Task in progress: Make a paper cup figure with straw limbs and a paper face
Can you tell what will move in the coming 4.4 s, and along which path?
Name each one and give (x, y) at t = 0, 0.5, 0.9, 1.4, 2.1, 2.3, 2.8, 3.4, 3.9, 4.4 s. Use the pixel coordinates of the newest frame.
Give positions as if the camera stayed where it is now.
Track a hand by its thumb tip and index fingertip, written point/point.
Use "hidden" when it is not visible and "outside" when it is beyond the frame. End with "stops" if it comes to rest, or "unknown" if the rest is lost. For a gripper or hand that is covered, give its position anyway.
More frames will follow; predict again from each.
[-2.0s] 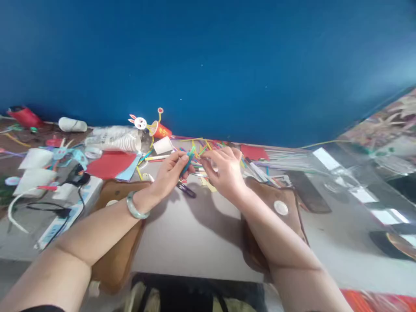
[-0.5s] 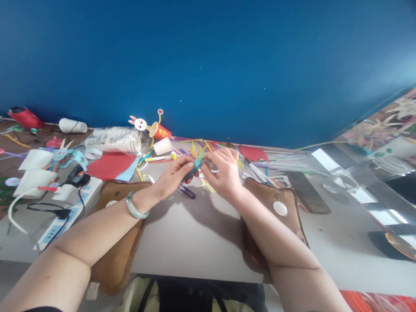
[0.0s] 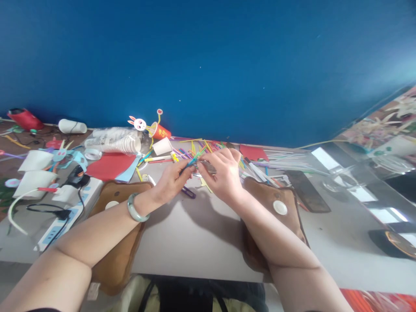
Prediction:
teal and green straw bundle: (194, 159) (187, 178) (194, 179) (193, 179) (192, 182) (189, 183) (183, 176) (181, 166) (178, 162) (179, 159)
black-handled scissors: (210, 169) (210, 169) hidden hidden hidden hidden (211, 180) (206, 171) (219, 170) (202, 171)
small roll of clear tape: hidden hidden hidden hidden (202, 162) (201, 163) (191, 160) (184, 148) (179, 145) (178, 142)
left hand: (197, 166)/(194, 175) (195, 161)/(195, 169) (194, 163)/(194, 163) (195, 161)/(193, 164) (195, 160)/(190, 166) (195, 160)/(189, 167) (186, 156)/(185, 159) (177, 146)/(172, 151) (172, 144)/(172, 145) (170, 143)/(169, 143)
right hand: (199, 161)/(198, 163) (198, 163)/(197, 164) (199, 162)/(198, 161) (198, 162)/(198, 159) (194, 163)/(196, 160) (194, 163)/(195, 161) (216, 175)/(215, 174) (216, 178)/(218, 175) (222, 172)/(227, 167) (197, 175)/(205, 181)

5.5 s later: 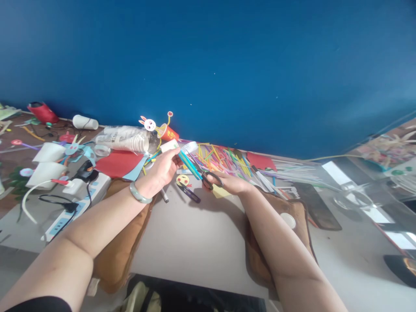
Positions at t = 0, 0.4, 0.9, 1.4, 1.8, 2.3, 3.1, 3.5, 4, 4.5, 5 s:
teal and green straw bundle: (190, 165) (190, 165) (194, 171) (194, 171) (193, 169) (192, 169) (191, 168) (191, 168) (195, 174) (202, 177) (202, 166)
black-handled scissors: (205, 175) (205, 174) (202, 172) (202, 174) (202, 173) (199, 172) (201, 172) (207, 168) (215, 173) (221, 176) (221, 176)
small roll of clear tape: (190, 147) (191, 147) (195, 151) (195, 152) (195, 152) (194, 154) (204, 153) (208, 153) stops
left hand: (181, 147)/(183, 147) (182, 148)/(183, 146) (188, 152)/(188, 153) stops
right hand: (205, 176)/(209, 190) (206, 176)/(209, 190) (200, 172)/(203, 189) (198, 172)/(202, 190) (197, 170)/(199, 190) (194, 168)/(199, 188) (194, 167)/(199, 185) (201, 161)/(206, 177) (217, 179)/(222, 175) (204, 166)/(203, 166) (203, 167)/(202, 167)

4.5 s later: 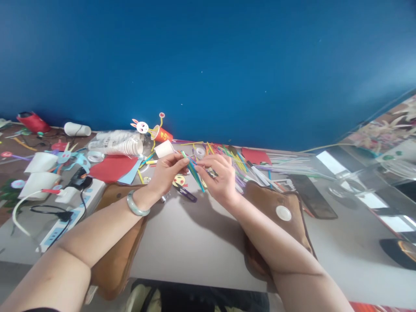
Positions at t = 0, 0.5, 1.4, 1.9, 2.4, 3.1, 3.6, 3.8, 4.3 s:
teal and green straw bundle: (196, 176) (195, 165) (199, 182) (198, 179) (196, 183) (197, 181) (194, 176) (190, 176) (190, 175)
left hand: (190, 159)/(187, 162) (194, 165)/(191, 165) (195, 164)/(189, 169) (194, 163)/(190, 165) (194, 167)/(192, 169) (194, 165)/(194, 167) (197, 168)/(197, 167) (197, 167)/(198, 166) (195, 162)/(198, 169)
right hand: (197, 165)/(196, 165) (196, 166)/(194, 166) (192, 167)/(193, 168) (195, 165)/(196, 166) (192, 170)/(195, 170) (194, 166)/(198, 168) (203, 157)/(202, 163) (200, 165)/(197, 165) (197, 167)/(200, 167)

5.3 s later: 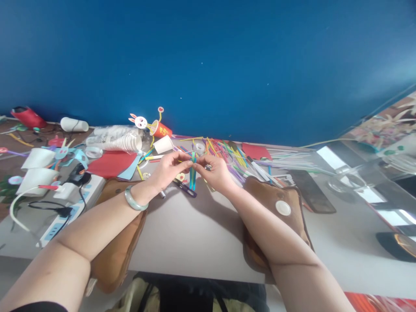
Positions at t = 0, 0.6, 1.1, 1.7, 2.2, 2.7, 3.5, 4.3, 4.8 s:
teal and green straw bundle: (193, 172) (191, 176) (186, 177) (189, 175) (193, 177) (194, 164) (191, 159) (203, 164) (208, 190)
left hand: (195, 162)/(190, 160) (194, 161)/(191, 164) (194, 162)/(189, 168) (192, 165)/(188, 169) (190, 167)/(184, 170) (193, 177)/(188, 173) (195, 175)/(187, 172) (196, 174)/(193, 173) (162, 134)/(161, 134)
right hand: (193, 163)/(196, 167) (188, 165)/(195, 167) (187, 168)/(195, 169) (181, 180)/(193, 181) (179, 178)/(189, 181) (188, 166)/(195, 167) (186, 163)/(194, 165) (196, 163)/(205, 169) (200, 180)/(206, 177)

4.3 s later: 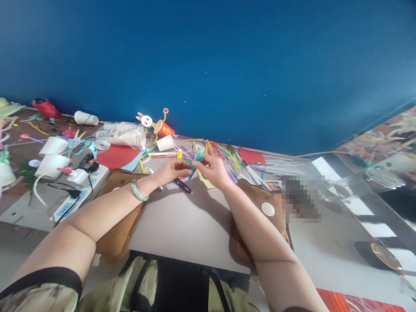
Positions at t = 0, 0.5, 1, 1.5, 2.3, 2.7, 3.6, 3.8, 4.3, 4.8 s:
teal and green straw bundle: (198, 161) (202, 186) (205, 194) (206, 194) (203, 189) (197, 190) stops
white paper cup: (165, 143) (165, 143) (166, 142) (188, 142) (181, 145) (183, 146) (192, 152) (189, 155) (192, 159) (178, 146)
left hand: (193, 171)/(191, 170) (165, 133)/(164, 133) (167, 148)/(166, 139) (187, 151)/(187, 131) (184, 141)/(183, 142) (184, 141)/(186, 145) (194, 158)/(193, 150) (195, 161)/(192, 151) (199, 175)/(193, 151) (190, 155)/(178, 137)
right hand: (193, 161)/(201, 167) (196, 178)/(202, 175) (192, 185)/(193, 177) (189, 186)/(191, 177) (190, 188)/(193, 179) (190, 181)/(194, 169) (194, 164)/(197, 157) (192, 169)/(194, 159) (191, 171)/(191, 162) (226, 153)/(224, 150)

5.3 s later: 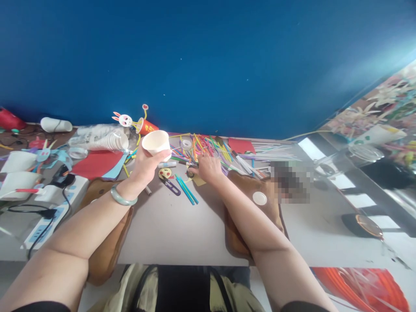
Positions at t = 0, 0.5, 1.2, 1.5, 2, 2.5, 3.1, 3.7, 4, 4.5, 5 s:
black-handled scissors: (190, 168) (192, 165) (179, 170) (175, 172) (172, 173) (169, 175) stops
white paper cup: (157, 145) (146, 140) (142, 136) (145, 137) (147, 138) (146, 137) (147, 138) (152, 140) (151, 140) (144, 137) (140, 134)
left hand: (171, 150)/(157, 132) (138, 124)/(151, 129) (128, 120)/(144, 126) (135, 121)/(147, 126) (141, 123)/(149, 128) (146, 126)/(149, 129) (149, 129)/(150, 131) (152, 130)/(154, 132) (151, 129)/(154, 132) (141, 124)/(148, 127) (129, 120)/(146, 126)
right hand: (189, 168)/(198, 160) (199, 169)/(199, 165) (182, 174)/(177, 167) (179, 176)/(173, 169) (178, 177)/(172, 171) (164, 175)/(167, 176) (170, 179)/(169, 177) (173, 176)/(169, 173) (174, 179)/(170, 174) (173, 181)/(170, 176) (161, 179)/(168, 177)

